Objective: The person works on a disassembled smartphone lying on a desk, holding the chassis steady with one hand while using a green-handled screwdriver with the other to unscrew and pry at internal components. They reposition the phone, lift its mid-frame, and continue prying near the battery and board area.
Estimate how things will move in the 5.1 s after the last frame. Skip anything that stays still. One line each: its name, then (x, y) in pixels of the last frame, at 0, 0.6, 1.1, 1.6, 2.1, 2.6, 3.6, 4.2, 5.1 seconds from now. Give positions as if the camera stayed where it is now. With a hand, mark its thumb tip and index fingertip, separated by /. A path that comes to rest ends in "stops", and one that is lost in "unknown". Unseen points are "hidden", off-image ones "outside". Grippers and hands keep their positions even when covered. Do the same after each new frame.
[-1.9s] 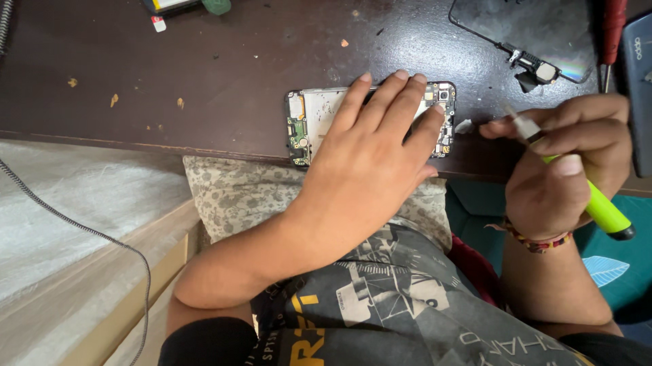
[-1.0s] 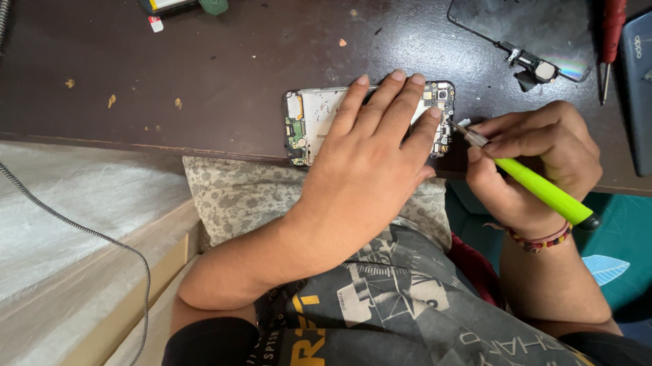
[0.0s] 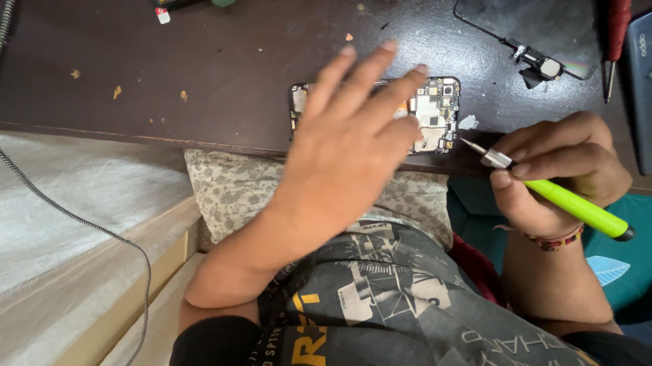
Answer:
green-handled screwdriver: (550, 191) (541, 190) (540, 196) (535, 199) (557, 182) (562, 182) (457, 183) (422, 167) (460, 150)
left hand: (411, 138)/(401, 135) (351, 93)/(346, 82) (393, 149)/(393, 114) (390, 156)/(386, 118) (373, 170)/(364, 96) (372, 169)/(365, 100) (377, 166)/(375, 113) stops
right hand: (495, 169)/(524, 165) (491, 163)/(520, 161) (493, 169)/(524, 170) (487, 171)/(517, 173) (524, 163)/(555, 144) (552, 183)/(560, 143) (423, 161)/(439, 150) (386, 150)/(399, 133) (417, 136)/(425, 126)

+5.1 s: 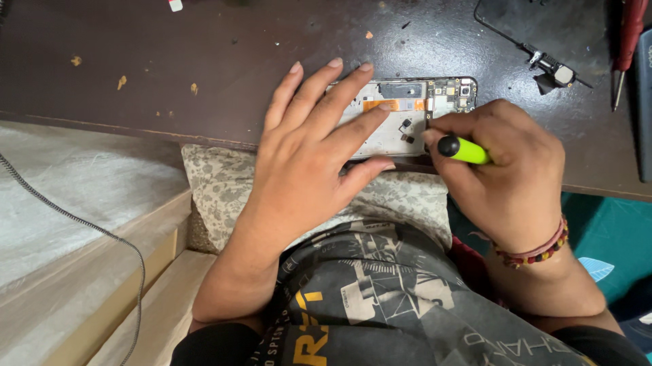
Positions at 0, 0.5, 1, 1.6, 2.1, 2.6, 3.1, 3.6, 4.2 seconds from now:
green-handled screwdriver: (471, 153) (433, 158) (516, 127) (535, 151) (497, 149) (491, 151) (488, 151) (510, 142) (495, 128)
tiny black camera module: (409, 139) (440, 122) (467, 107) (471, 117) (460, 110) (462, 112) (462, 112) (463, 106) (460, 104)
right hand: (428, 137)/(437, 128) (415, 157)/(420, 134) (472, 114)/(483, 97) (492, 121)/(499, 107) (471, 133)/(469, 99) (472, 139)/(460, 101) (473, 141)/(460, 102) (476, 116)/(482, 95) (466, 121)/(470, 105)

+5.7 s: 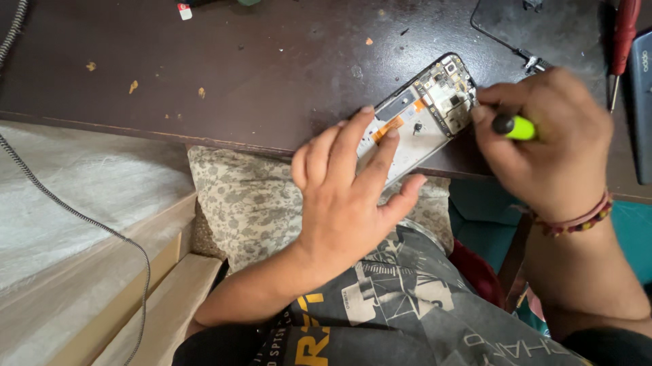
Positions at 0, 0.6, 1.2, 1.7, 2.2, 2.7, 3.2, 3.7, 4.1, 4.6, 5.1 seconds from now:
green-handled screwdriver: (522, 128) (487, 115) (501, 161) (490, 194) (511, 171) (509, 169) (509, 169) (507, 168) (506, 169) (510, 198) (522, 183)
opened smartphone chassis: (401, 127) (431, 145) (463, 129) (470, 126) (477, 111) stops
left hand: (417, 178)/(392, 133) (454, 241)/(445, 182) (431, 202)/(439, 179) (411, 160)/(422, 130) (422, 165)/(424, 137) (416, 153)/(407, 146) (416, 152)/(404, 145) (412, 148)/(406, 137) (412, 148)/(410, 133) stops
right hand: (485, 107)/(492, 101) (464, 107)/(459, 89) (457, 162)/(467, 125) (486, 185)/(469, 162) (517, 161)/(486, 141) (503, 159)/(484, 141) (496, 160)/(483, 140) (492, 161)/(485, 139) (488, 159)/(484, 142) (464, 189)/(466, 149) (480, 198)/(440, 145)

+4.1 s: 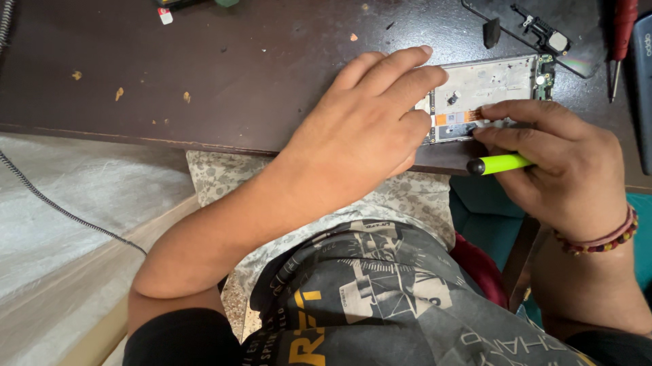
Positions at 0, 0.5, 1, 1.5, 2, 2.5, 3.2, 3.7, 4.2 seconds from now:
green-handled screwdriver: (505, 163) (509, 193) (521, 177) (513, 169) (484, 207) (458, 212) (455, 217) (436, 218) (444, 217)
left hand: (406, 144)/(405, 128) (410, 140)/(404, 131) (409, 140)/(407, 131) (410, 146)/(403, 136) (401, 157)/(400, 135) (398, 159)/(409, 136) (397, 161)/(411, 141) (399, 159)/(412, 144) (394, 160)/(415, 138)
right hand: (487, 152)/(482, 135) (462, 184)/(463, 143) (477, 194)/(438, 139) (482, 187)/(439, 140) (432, 206)/(440, 148) (419, 203)/(428, 149) (418, 206)/(425, 156) (409, 200)/(423, 148) (414, 209)/(428, 150)

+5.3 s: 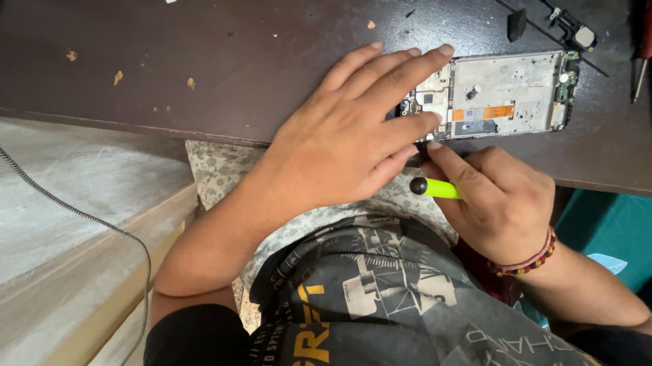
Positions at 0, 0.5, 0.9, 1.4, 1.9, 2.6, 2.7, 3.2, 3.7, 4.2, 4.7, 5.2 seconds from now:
green-handled screwdriver: (442, 189) (440, 184) (437, 184) (449, 198) (555, 168) (629, 98) (616, 102) (591, 151) (555, 171) (454, 227) (488, 157) (444, 141)
opened smartphone chassis: (488, 97) (489, 96) (489, 96) (489, 95) (488, 93) (488, 93) (488, 93) (463, 87) (438, 92) (424, 84) (421, 94) (396, 127)
left hand: (405, 154)/(425, 126) (405, 156)/(427, 132) (404, 154)/(426, 131) (409, 146)/(432, 115) (393, 145)/(412, 61) (322, 77)/(318, 8) (318, 85)/(335, 24) (373, 122)/(392, 61) (380, 107)/(382, 41) (410, 125)/(394, 46) (423, 169)/(414, 53) (387, 180)/(413, 82)
right hand: (431, 177)/(433, 149) (431, 174)/(434, 144) (434, 170)/(435, 144) (436, 186)/(437, 155) (523, 146)/(528, 138) (601, 113)/(600, 99) (588, 120)/(591, 105) (552, 137)/(563, 129) (519, 160)/(531, 142) (437, 247)/(423, 217) (456, 165)/(459, 144) (434, 146)/(416, 119)

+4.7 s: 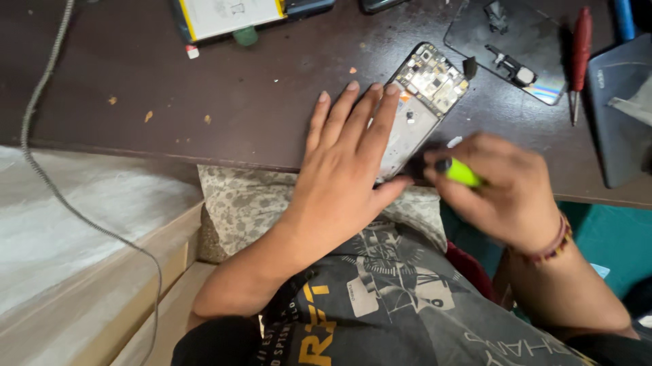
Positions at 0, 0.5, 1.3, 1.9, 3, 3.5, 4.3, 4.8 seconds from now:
green-handled screwdriver: (461, 173) (423, 160) (508, 107) (478, 126) (537, 145) stops
opened smartphone chassis: (404, 119) (384, 148) (374, 151) (376, 148) (373, 144) stops
left hand: (407, 185)/(391, 88) (376, 195)/(392, 111) (356, 195)/(389, 124) (373, 193)/(397, 127) (429, 182)/(428, 122) (426, 184)/(425, 118) (426, 185)/(425, 120) (423, 186)/(421, 122)
right hand: (435, 180)/(436, 162) (416, 164)/(398, 141) (476, 106)/(496, 97) (456, 129)/(459, 110) (512, 133)/(512, 129) stops

